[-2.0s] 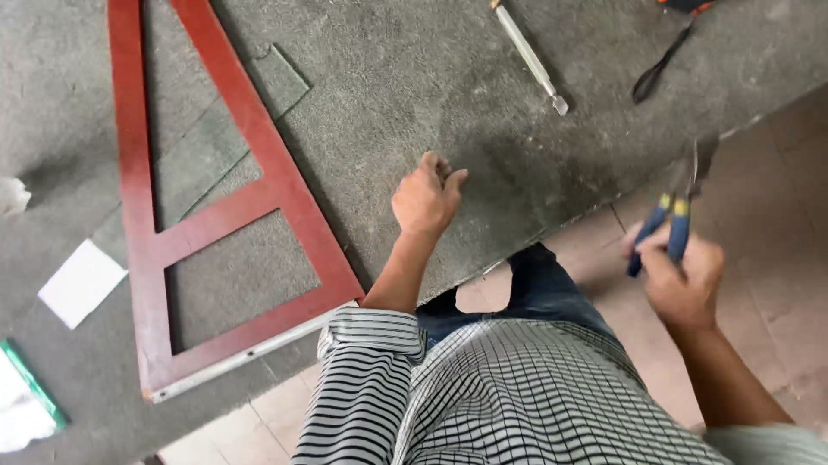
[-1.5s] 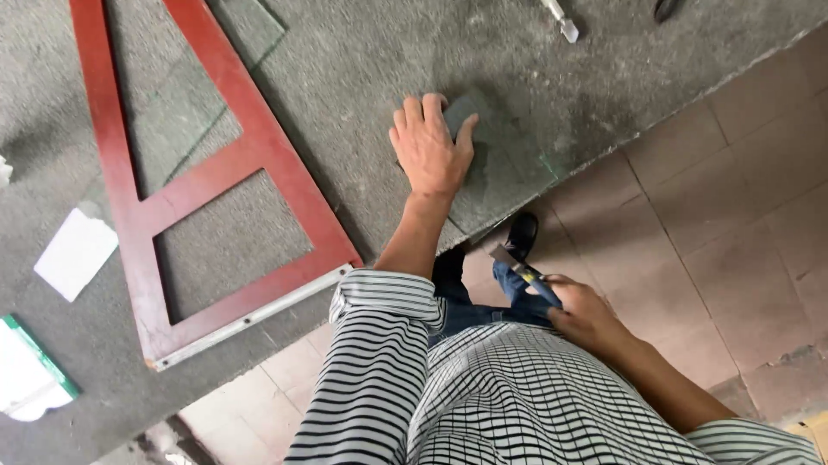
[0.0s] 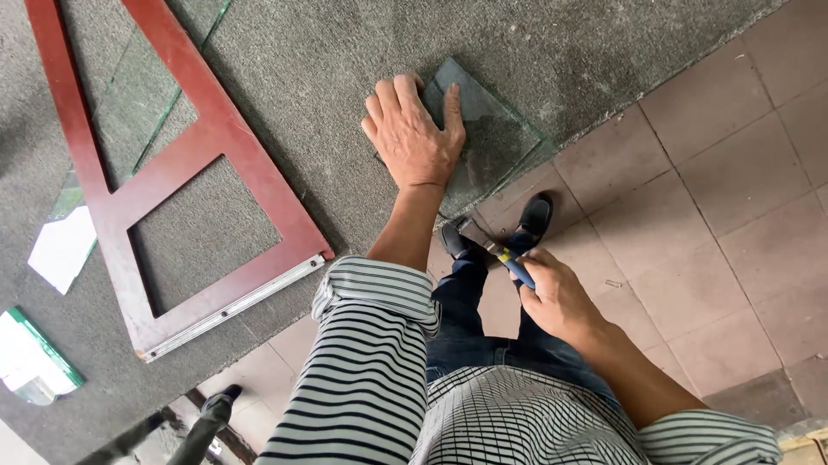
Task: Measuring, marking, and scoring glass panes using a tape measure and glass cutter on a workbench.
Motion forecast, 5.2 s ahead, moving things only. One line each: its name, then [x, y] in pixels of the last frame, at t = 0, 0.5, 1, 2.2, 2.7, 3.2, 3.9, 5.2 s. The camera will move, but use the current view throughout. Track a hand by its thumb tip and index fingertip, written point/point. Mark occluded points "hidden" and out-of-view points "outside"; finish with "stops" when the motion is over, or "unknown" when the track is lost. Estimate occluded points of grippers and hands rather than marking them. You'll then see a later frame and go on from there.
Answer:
blue-handled pliers: [502, 254] [608, 297] [650, 217] outside stops
small square glass pane: [468, 139] [456, 147] [456, 147] [428, 126] [434, 106] [417, 101] stops
left hand: [454, 87]/[420, 95] [363, 161]/[336, 153] [396, 233]/[400, 222] [372, 142]/[363, 149] [367, 119]/[365, 127] outside outside [323, 165]/[319, 172]
right hand: [528, 284]/[517, 279] [603, 316]/[607, 325] [641, 255]/[633, 240] outside outside outside outside outside

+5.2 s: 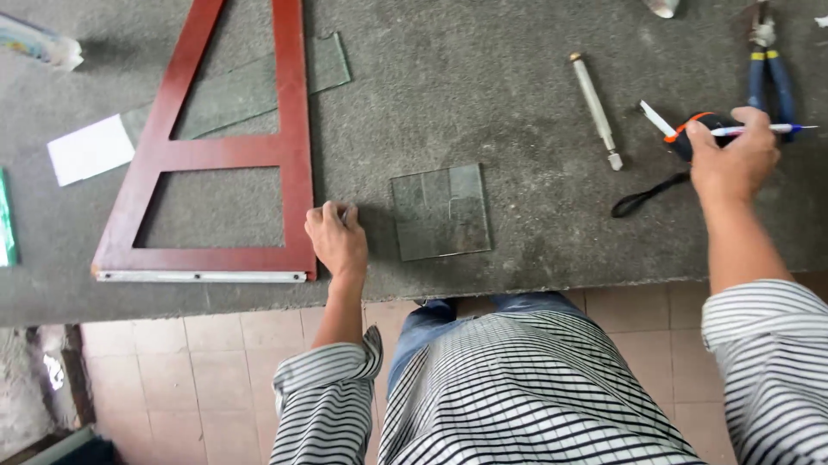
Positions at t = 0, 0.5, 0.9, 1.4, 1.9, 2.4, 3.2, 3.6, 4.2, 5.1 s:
white and blue marker pen: [761, 129] [672, 149] [519, 173] [488, 154] [510, 134] [508, 134] [496, 151] [438, 214] [424, 205] [451, 202]
orange and black tape measure: [700, 137] [618, 194] [511, 212] [488, 188] [507, 170] [503, 170] [493, 169] stops
left hand: [352, 210]/[346, 213] [476, 222]/[470, 211] [455, 216]/[446, 209] [426, 192]/[423, 191] [398, 185]/[395, 178] [395, 188]/[390, 189] [390, 186]/[384, 187] [400, 188]/[387, 188] stops
right hand: [692, 124]/[735, 112] [591, 198]/[624, 174] [491, 228]/[496, 196] [474, 202]/[479, 171] [501, 186]/[503, 155] [496, 188]/[499, 147] [484, 173]/[513, 132] [438, 220]/[440, 205] [424, 201]/[424, 198] [455, 197]/[454, 196]

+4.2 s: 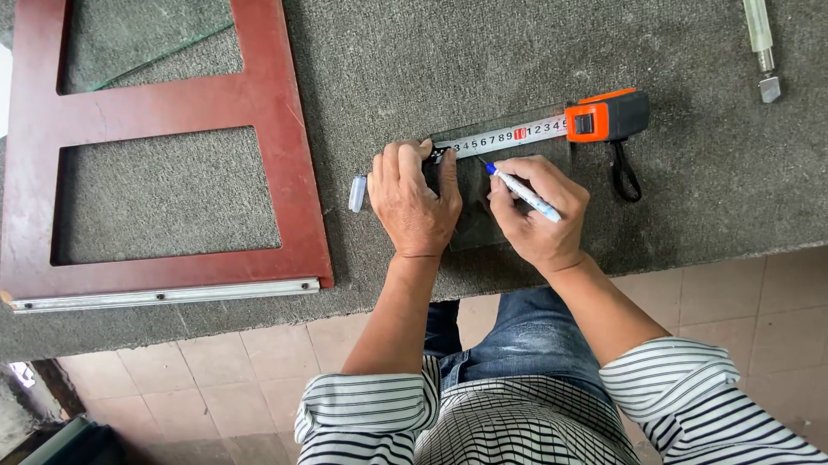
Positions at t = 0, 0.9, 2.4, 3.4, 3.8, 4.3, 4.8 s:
white and blue marker pen: [523, 191] [569, 185] [661, 173] [653, 211] [577, 292] [529, 279] [528, 275]
orange and black tape measure: [607, 116] [607, 116] [620, 180] [612, 204] stops
left hand: [452, 150]/[428, 153] [451, 147]/[430, 150] [441, 193]/[442, 204] [471, 230]/[445, 221] stops
right hand: [496, 173]/[496, 169] [546, 163]/[543, 163] [586, 206]/[630, 159] [583, 231]/[625, 177] [562, 292]/[551, 251] [507, 256]/[506, 253] [502, 252]/[502, 249]

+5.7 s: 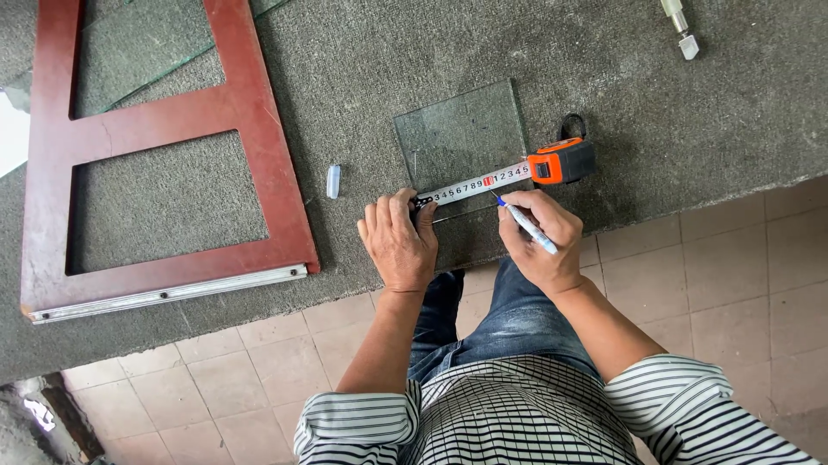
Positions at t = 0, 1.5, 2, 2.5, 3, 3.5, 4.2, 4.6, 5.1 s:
white and blue marker pen: [527, 225] outside outside outside outside outside [713, 141] outside outside
translucent marker cap: [334, 181] [334, 181] [376, 165] [440, 143] [543, 105] [550, 117] [606, 167] outside outside
orange and black tape measure: [561, 161] [783, 47] [787, 44] [792, 41] stops
pen-shaped glass cutter: [675, 14] [675, 14] [675, 14] [675, 14] [675, 14] [675, 14] [675, 14] [675, 14] [639, 45]
left hand: [437, 203]/[412, 194] [391, 191]/[368, 176] [390, 172]/[367, 166] [408, 96]/[387, 92] [526, 113]/[526, 97] [545, 111]/[532, 107] [594, 182]/[584, 178] [326, 284]/[281, 225] [254, 286]/[207, 241]
right hand: [506, 206]/[504, 203] [763, 53]/[794, 18] unknown

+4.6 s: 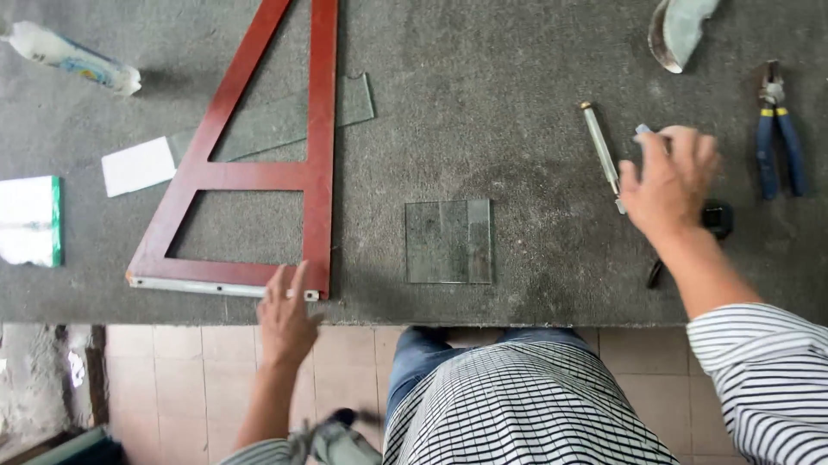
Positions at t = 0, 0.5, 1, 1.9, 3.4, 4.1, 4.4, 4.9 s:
white and blue marker pen: [660, 145] [688, 154] stops
translucent marker cap: [643, 132] [678, 118] stops
pen-shaped glass cutter: [603, 155] [583, 200] [479, 328] [474, 293] [474, 287] [470, 288] [512, 296] [506, 277]
large red triangular set square: [252, 176] [238, 185] [302, 205] [360, 180] [362, 169] stops
left hand: [323, 315]/[304, 264] [274, 304]/[253, 262] [351, 325]/[334, 295] [391, 305]/[369, 265] [396, 301]/[376, 256] [432, 305]/[419, 261] [430, 305]/[430, 252] [431, 301]/[439, 248]
right hand: [626, 165]/[639, 140] [590, 217]/[595, 203] [463, 315]/[454, 330] [454, 296]/[453, 301] [452, 288]/[452, 296] [451, 288]/[448, 309] [512, 281]/[493, 287] [493, 259]/[498, 264]

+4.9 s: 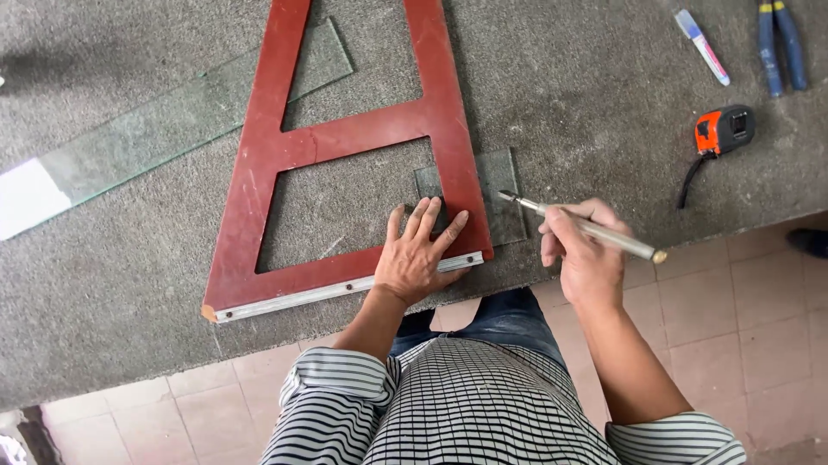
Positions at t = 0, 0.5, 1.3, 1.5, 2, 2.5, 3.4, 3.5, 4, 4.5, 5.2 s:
pen-shaped glass cutter: [582, 226] [524, 197] [514, 227] [526, 300] [515, 262] [480, 265] [481, 260] [483, 260] [502, 254] [500, 202] [473, 207]
large red triangular set square: [352, 134] [352, 134] [352, 134] [352, 134] [348, 135] [327, 153] stops
left hand: [465, 272]/[466, 212] [463, 273]/[465, 214] [463, 272]/[466, 212] [463, 272]/[465, 212] [399, 290]/[366, 250] [377, 300]/[343, 264] [378, 296]/[342, 260] [378, 296]/[342, 260] [397, 305]/[365, 238] [449, 288]/[437, 213] [445, 288]/[436, 214]
right hand: [549, 210]/[554, 214] [500, 176]/[502, 175] [498, 206]/[501, 217] [505, 273]/[510, 287] [494, 261]/[487, 287] [462, 272]/[460, 294] [461, 268]/[459, 280] [462, 269]/[459, 283] [483, 259]/[479, 286] [470, 184]/[471, 181] [459, 185]/[463, 195]

